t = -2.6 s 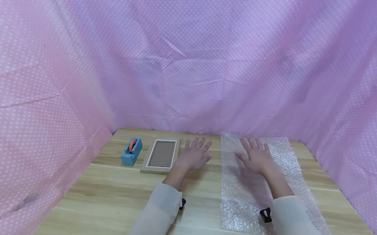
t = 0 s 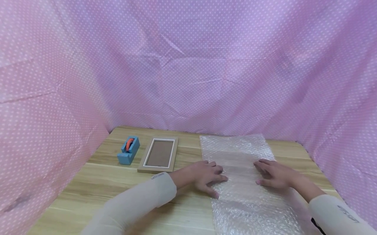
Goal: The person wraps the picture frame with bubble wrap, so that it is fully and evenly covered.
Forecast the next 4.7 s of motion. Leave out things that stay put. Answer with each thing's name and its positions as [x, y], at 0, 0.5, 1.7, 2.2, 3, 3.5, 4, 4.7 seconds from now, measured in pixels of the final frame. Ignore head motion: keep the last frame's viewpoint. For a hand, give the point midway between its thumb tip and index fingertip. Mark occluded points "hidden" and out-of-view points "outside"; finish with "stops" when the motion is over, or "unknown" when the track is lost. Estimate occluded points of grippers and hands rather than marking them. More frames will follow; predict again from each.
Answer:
clear bubble wrap sheet: [243, 180] [238, 180] [234, 179] stops
left hand: [223, 190] [218, 198] [205, 178] [202, 179] [202, 180] [202, 180] [199, 174] [164, 138]
right hand: [256, 173] [247, 173] [248, 174] [245, 172] [265, 177] [270, 181] stops

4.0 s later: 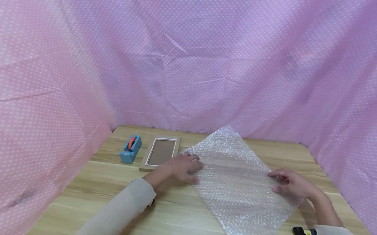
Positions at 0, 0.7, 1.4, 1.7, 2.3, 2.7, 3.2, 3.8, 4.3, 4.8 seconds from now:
wooden picture frame: [161, 153] [161, 153] [161, 153] [162, 153] [161, 150] [161, 150] [164, 147] [192, 151] [216, 164] [220, 162]
left hand: [201, 174] [166, 137] [162, 138] [162, 138] [160, 131] [159, 126] [161, 120] [188, 123] [214, 135] [218, 133]

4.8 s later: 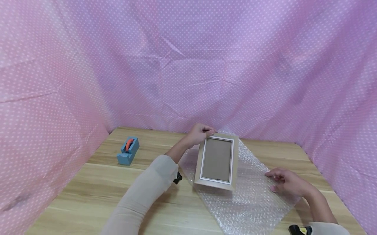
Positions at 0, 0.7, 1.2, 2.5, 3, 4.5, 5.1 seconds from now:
clear bubble wrap sheet: [235, 183] [234, 182] [233, 182] [233, 181] [234, 182] [231, 180] [225, 181]
wooden picture frame: [217, 161] [228, 164] [227, 174] [227, 179] stops
left hand: [215, 133] [226, 138] [226, 150] [213, 166] stops
right hand: [269, 184] [269, 185] [269, 185] [269, 185] [269, 184] [267, 171] [226, 170]

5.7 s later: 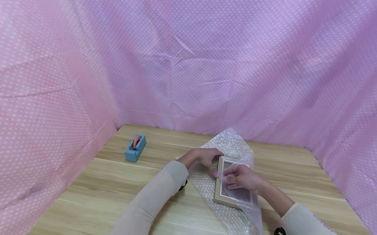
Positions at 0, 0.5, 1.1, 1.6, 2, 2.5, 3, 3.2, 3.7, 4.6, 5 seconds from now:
wooden picture frame: [236, 182] [236, 182] [236, 182] [236, 182] [236, 182] [236, 182] [236, 182] [236, 182] [236, 182] [235, 182] [229, 179]
left hand: [221, 167] [223, 166] [223, 166] [222, 165] [197, 155] [190, 162] [225, 159] [235, 165] [238, 185] [217, 156] [213, 152]
right hand: [223, 180] [229, 186] [244, 207] [252, 201] [252, 199] [252, 199] [253, 199] [253, 200] [253, 197] [251, 198] [244, 194]

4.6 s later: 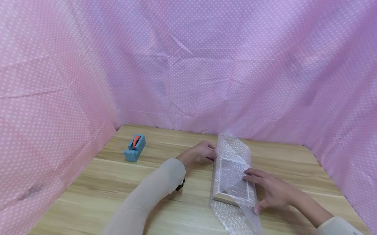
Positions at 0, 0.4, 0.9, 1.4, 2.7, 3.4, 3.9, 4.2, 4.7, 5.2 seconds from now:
clear bubble wrap sheet: [233, 183] [227, 181] [226, 181] [226, 181] [225, 184] stops
wooden picture frame: [234, 180] [228, 178] stops
left hand: [216, 155] [212, 151] [211, 154] [211, 155] [213, 160] [211, 168] [210, 174] [217, 172] [217, 177] [217, 176]
right hand: [249, 196] [242, 193] [241, 193] [240, 193] [240, 163] [238, 165] [234, 166] [233, 171] [238, 170] [244, 199]

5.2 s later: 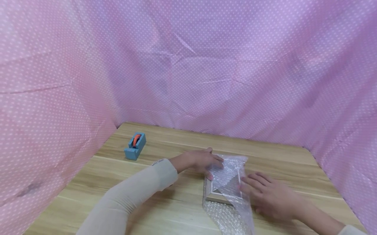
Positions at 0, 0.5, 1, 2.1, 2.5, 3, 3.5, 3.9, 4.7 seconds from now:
left hand: [217, 176] [217, 177] [218, 177] [217, 184] [219, 184] [219, 184] [219, 184] [221, 186] [225, 189]
right hand: [244, 199] [242, 210] [243, 192] [241, 189] [241, 188] [238, 183] [232, 175] stops

